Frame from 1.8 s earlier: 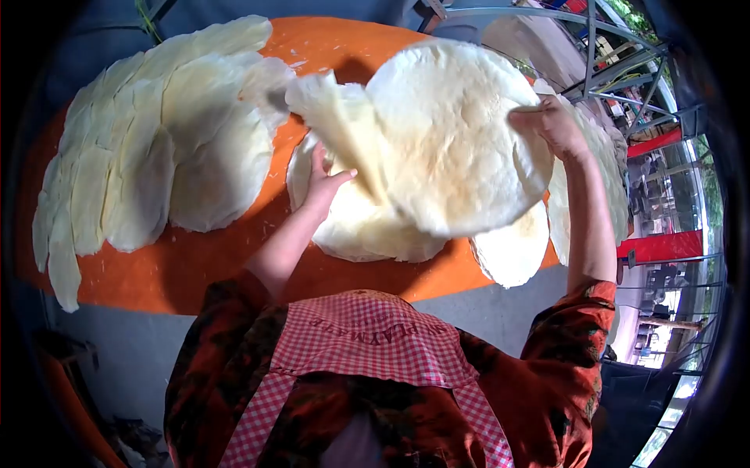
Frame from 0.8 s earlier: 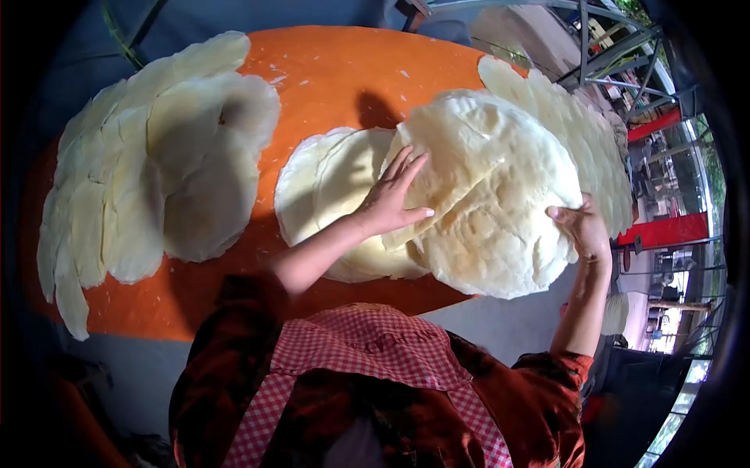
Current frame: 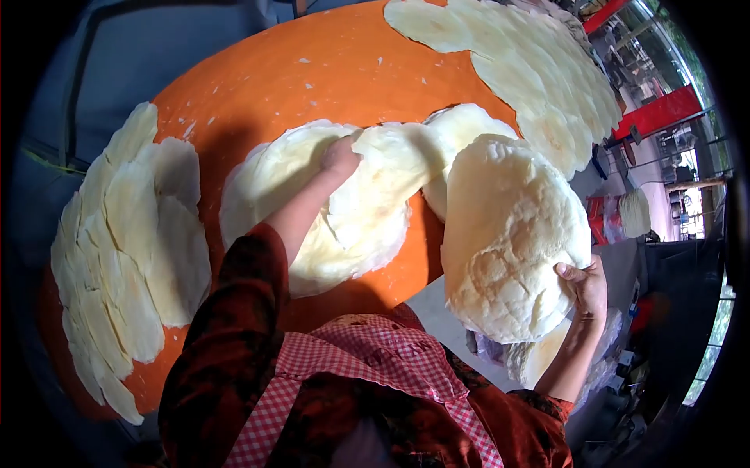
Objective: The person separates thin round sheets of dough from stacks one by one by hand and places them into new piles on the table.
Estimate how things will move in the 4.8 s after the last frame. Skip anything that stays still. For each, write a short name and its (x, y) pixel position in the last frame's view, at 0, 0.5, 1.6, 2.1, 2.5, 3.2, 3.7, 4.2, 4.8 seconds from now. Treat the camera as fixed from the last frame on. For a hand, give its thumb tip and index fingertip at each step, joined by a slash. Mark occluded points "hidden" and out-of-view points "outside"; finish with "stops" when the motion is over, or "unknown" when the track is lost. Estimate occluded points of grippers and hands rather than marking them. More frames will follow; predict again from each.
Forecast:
bunch of round dough sheets: (513, 239) (507, 207) (298, 225) (303, 224) (306, 225) (310, 231) (308, 231) (296, 219) (304, 217)
thin round dough sheet: (384, 178) (305, 194) hidden hidden hidden hidden hidden hidden hidden
left hand: (362, 154)/(352, 144) (267, 242)/(265, 229) (269, 287)/(275, 284) (265, 282)/(275, 275) (279, 286)/(281, 281) (275, 289)/(277, 283) (276, 289)/(278, 281) (244, 259)/(249, 256) (251, 272)/(253, 261)
right hand: (559, 266)/(558, 248) (548, 222)/(543, 207) (294, 281)/(286, 271) (276, 295)/(275, 282) (300, 325)/(296, 294) (381, 235)/(384, 240) (391, 239)/(402, 227) (353, 267)/(344, 254) (362, 184)/(363, 176)

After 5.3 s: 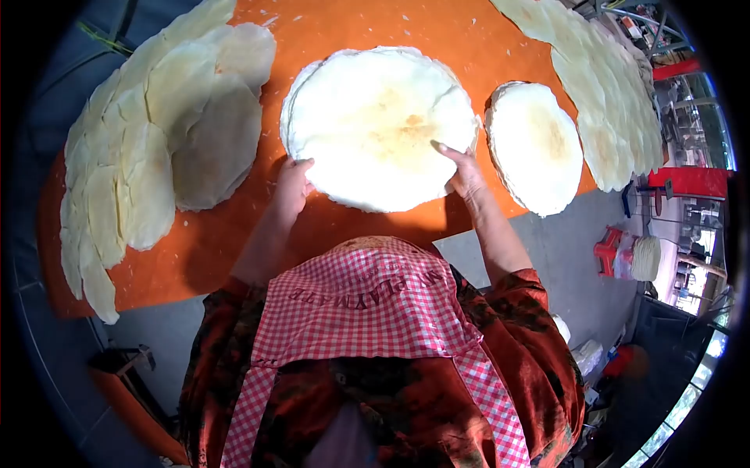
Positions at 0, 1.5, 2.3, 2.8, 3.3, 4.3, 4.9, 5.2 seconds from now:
bunch of round dough sheets: (381, 131) (550, 138) (543, 151) (541, 145) stops
left hand: (310, 158)/(311, 152) (531, 156)/(528, 144) (521, 176)/(516, 167) (427, 195)/(429, 193) (340, 175)/(334, 169) (345, 151)/(341, 146) (346, 151)/(343, 149) (346, 148)/(348, 147)
right hand: (444, 145)/(444, 136) (597, 175)/(598, 158) (586, 174)/(606, 164) (518, 144)/(532, 121) (402, 195)/(395, 166) (417, 102)/(414, 102) (370, 151)/(366, 142) (351, 161)/(349, 136)

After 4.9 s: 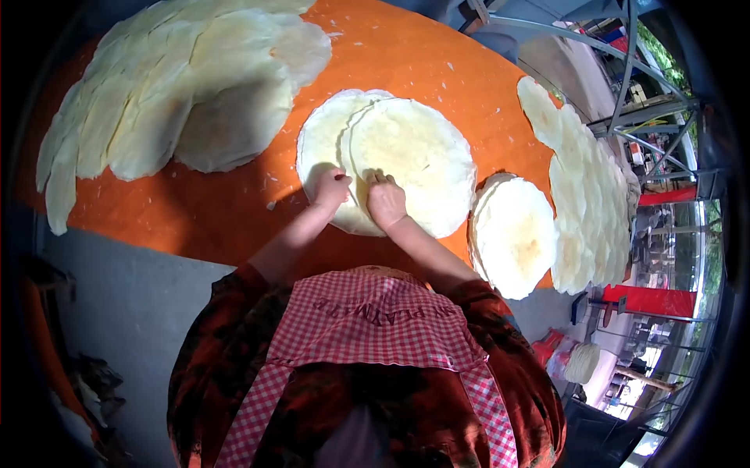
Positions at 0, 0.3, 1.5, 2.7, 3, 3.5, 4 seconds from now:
stack of round dough sheets: (396, 165) (392, 163) (375, 157) (375, 156) (374, 155) (373, 164) (372, 156)
left hand: (351, 178)/(348, 175) (352, 175)/(354, 175) (312, 170)/(317, 170) (318, 195)/(321, 183) (326, 190)/(324, 182) (325, 186)/(324, 181) (315, 190)/(321, 186)
right hand: (372, 186)/(372, 177) (352, 188)/(360, 166) (328, 183)/(331, 175) (338, 189)/(336, 173) (330, 201)/(337, 173) (458, 70)/(452, 64) (339, 202)/(338, 187)

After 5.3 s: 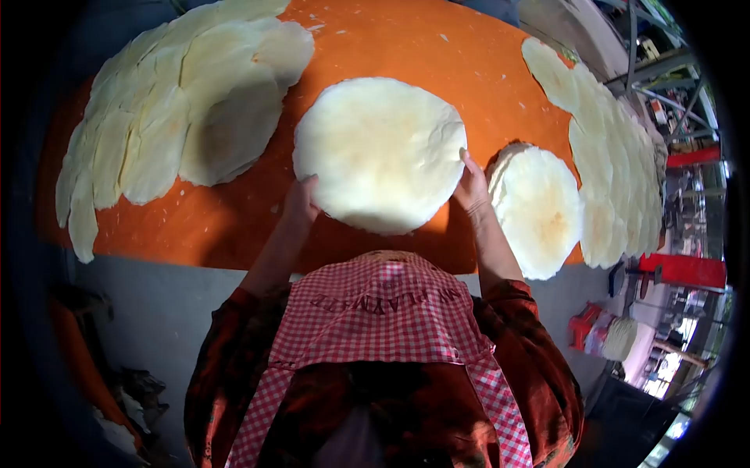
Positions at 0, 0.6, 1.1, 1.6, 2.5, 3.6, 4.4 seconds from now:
stack of round dough sheets: (380, 154) (386, 156) (397, 160) (406, 174) (543, 218) (533, 212) (533, 207)
left hand: (315, 174)/(319, 173) (315, 163)/(321, 163) (330, 156)/(330, 156) (339, 159)/(336, 159) (513, 186)/(510, 174) (510, 191)/(502, 170) (475, 247)/(476, 237)
right hand: (462, 155)/(444, 151) (448, 183)/(444, 178) (446, 188)/(452, 180) (462, 212)/(471, 191) (549, 273)/(554, 265) (585, 233)/(576, 230) (563, 204)/(577, 196)

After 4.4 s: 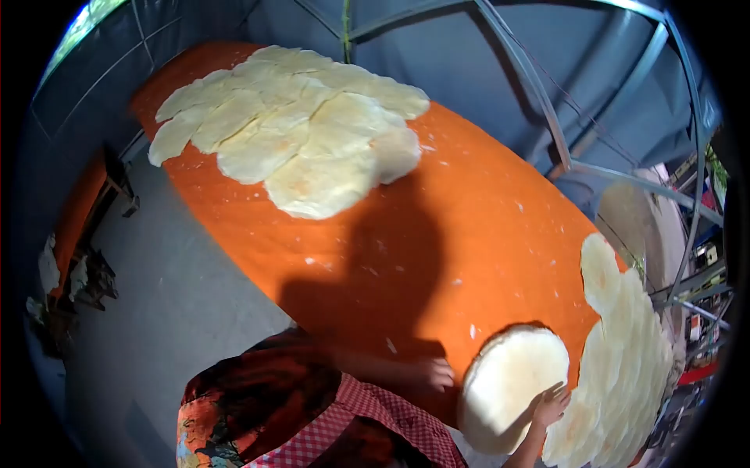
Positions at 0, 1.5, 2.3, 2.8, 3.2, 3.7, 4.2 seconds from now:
thick bunch of round dough sheets: hidden (260, 68) (277, 171) (349, 161) (333, 177) (334, 182) (379, 176)
left hand: (439, 387)/(445, 380) (213, 173)/(210, 169) stops
right hand: (546, 394)/(563, 391) (224, 26)/(232, 25) (295, 130)/(302, 130) (373, 134)/(380, 137) (349, 148)/(360, 150) (356, 143)/(369, 146) (398, 153)/(411, 158)

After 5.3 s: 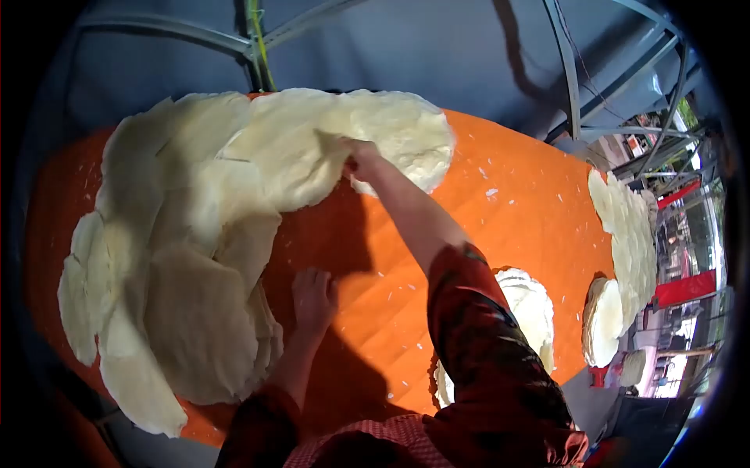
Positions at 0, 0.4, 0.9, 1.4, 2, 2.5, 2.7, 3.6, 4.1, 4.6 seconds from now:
thick bunch of round dough sheets: (516, 328) (516, 328) (516, 328) (516, 328) (533, 385) (524, 381) (512, 384) stops
thin bunch of round dough sheets: (299, 146) (376, 157) (419, 181) (502, 366) (519, 372) (521, 373) (519, 377) (504, 365) (558, 265) (553, 315)
thin round dough sheet: hidden hidden hidden hidden hidden hidden hidden hidden (479, 341) (486, 359)
left hand: (332, 283)/(328, 279) (333, 281)/(329, 277) (336, 282)/(335, 279) (345, 301)/(343, 298) (475, 411)/(468, 404) (433, 364)/(424, 358) (434, 385)/(429, 380) (440, 372)/(437, 365) (437, 378)/(432, 368) (442, 384)/(436, 375)
right hand: (344, 142)/(344, 148) (438, 143)/(443, 142) (527, 159)/(512, 146) (533, 409)/(526, 408) (563, 365)/(554, 363) (524, 418)/(520, 421) (515, 419)/(514, 409) (466, 390)/(464, 381) (616, 250)/(613, 249) (574, 319)/(569, 312)

